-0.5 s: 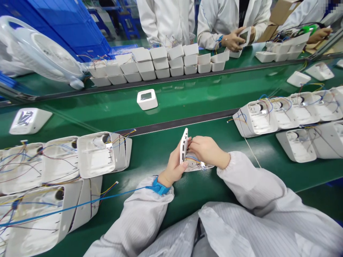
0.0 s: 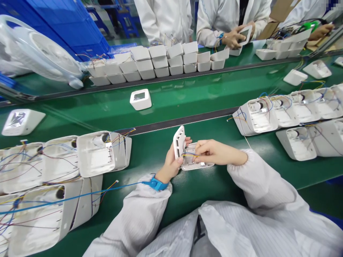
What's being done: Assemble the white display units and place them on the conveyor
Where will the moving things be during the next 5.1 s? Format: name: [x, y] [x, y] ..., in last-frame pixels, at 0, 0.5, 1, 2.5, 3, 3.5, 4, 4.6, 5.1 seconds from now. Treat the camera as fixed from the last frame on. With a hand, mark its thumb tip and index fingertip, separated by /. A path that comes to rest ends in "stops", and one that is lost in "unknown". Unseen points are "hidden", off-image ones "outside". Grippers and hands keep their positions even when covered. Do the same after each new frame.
white display unit: [186, 151] [188, 150] [197, 150] [201, 159] [209, 161] [200, 155] [195, 138] [197, 147] [197, 148]
left hand: [182, 159]/[186, 139] [186, 160]/[186, 138] [196, 165]/[193, 138] [185, 149]/[186, 142] [188, 153]/[190, 145] [183, 146]/[184, 142] [171, 139]/[171, 133] [186, 149]/[180, 139] [185, 147]/[177, 135]
right hand: [195, 164]/[197, 164] [192, 157]/[194, 159] [196, 148]/[195, 149] [192, 143]/[191, 132] [192, 144]/[194, 139] [191, 142]/[193, 135] [191, 147]/[189, 135] [190, 154]/[186, 139] [190, 151]/[186, 138]

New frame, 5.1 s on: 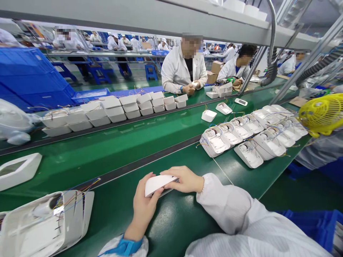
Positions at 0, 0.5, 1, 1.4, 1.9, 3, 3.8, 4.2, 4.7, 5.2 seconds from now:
white display unit: [160, 185] [161, 165] [136, 134] stops
left hand: [160, 185]/[151, 174] [163, 184]/[159, 173] [165, 185]/[165, 180] stops
right hand: [164, 187]/[159, 174] [177, 151]/[177, 157] [161, 150]/[159, 150] [159, 154]/[157, 155] stops

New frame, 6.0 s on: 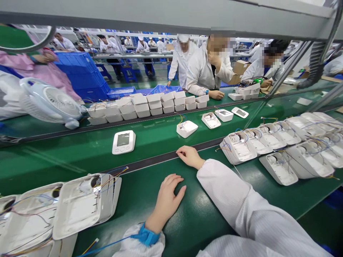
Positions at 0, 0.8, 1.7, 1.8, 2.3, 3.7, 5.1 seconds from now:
white base housing with wires: [187, 128] [187, 128] [187, 128] [162, 134] [160, 143] [270, 180] [286, 168]
left hand: [184, 186]/[184, 181] [184, 187]/[184, 182] [184, 187]/[184, 182] [184, 187]/[184, 182] [168, 179]/[171, 174] [177, 180]/[175, 175] [169, 174]/[171, 171]
right hand: [179, 153]/[176, 154] [179, 153]/[176, 154] [169, 148]/[167, 139] [165, 148]/[164, 136] [168, 152]/[167, 148] [294, 179]/[286, 175] [177, 156]/[174, 149]

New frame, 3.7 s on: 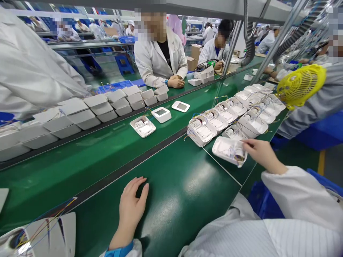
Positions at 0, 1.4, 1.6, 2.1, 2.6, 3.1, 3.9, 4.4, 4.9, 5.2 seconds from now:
white base housing with wires: [229, 151] [239, 136] stops
white base housing with wires: [143, 126] [143, 126] [110, 141] [89, 194] [140, 202] [151, 204] stops
white display panel with circuit board: [181, 106] [181, 106] [181, 106] [181, 106] [158, 116] [154, 116] [116, 219] [113, 214] [124, 206] [123, 208]
left hand: [148, 185]/[146, 180] [135, 183]/[139, 178] [134, 184]/[138, 179] [119, 186]/[110, 181] [145, 186]/[153, 179] [154, 186]/[156, 178] [120, 203]/[145, 180] [128, 203]/[147, 182] [138, 201]/[145, 185] [140, 205]/[148, 185]
right hand: [244, 144]/[240, 143] [143, 160]/[138, 154] [132, 151]/[129, 146] [136, 172]/[134, 171] [162, 123]/[165, 118] [162, 119]/[165, 119] [182, 184]/[179, 181] [169, 203]/[167, 197] [149, 184]/[148, 186] [157, 180]/[155, 177]

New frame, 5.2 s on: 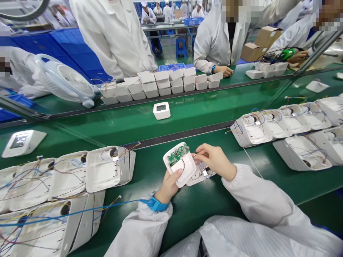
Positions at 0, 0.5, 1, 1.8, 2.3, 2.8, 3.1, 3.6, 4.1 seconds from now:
white display panel with circuit board: [180, 163] [183, 164] [186, 166] [184, 166] [185, 165] [187, 166] [189, 167] [191, 168] [192, 155]
left hand: [182, 169]/[188, 157] [185, 168]/[188, 159] [186, 174]/[188, 163] [187, 175]/[190, 162] [186, 175]/[188, 163] [187, 175]/[190, 161] [187, 175]/[191, 163] [188, 174]/[192, 163] [170, 163]/[178, 151]
right hand: [196, 157]/[194, 154] [191, 160]/[193, 163] [192, 161]/[196, 170] [192, 160]/[196, 169] [191, 160]/[196, 168] [192, 162]/[195, 164] [192, 164]/[190, 148] [191, 165]/[190, 151] [192, 159]/[192, 157]

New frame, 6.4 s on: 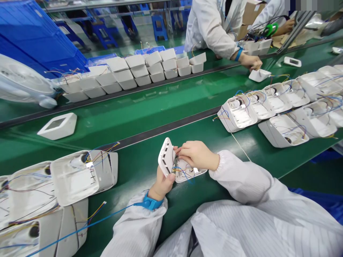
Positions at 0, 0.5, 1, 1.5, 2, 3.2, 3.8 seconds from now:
white base housing with wires: [190, 170] [190, 170] [190, 170] [190, 170] [190, 170] [199, 167] [199, 166]
white display panel with circuit board: [167, 158] [171, 158] [171, 158] [171, 157] [172, 157] [191, 164] [192, 162]
left hand: [172, 173]/[174, 153] [177, 173]/[179, 154] [175, 174]/[176, 152] [177, 174]/[176, 149] [179, 174]/[173, 147] [194, 183]/[192, 151] [195, 181]/[188, 149]
right hand: [179, 157]/[179, 157] [179, 158]/[181, 159] [178, 158]/[179, 157] [186, 171]/[188, 172] [184, 165]/[186, 164] [186, 145]/[182, 144] [179, 149]/[177, 147]

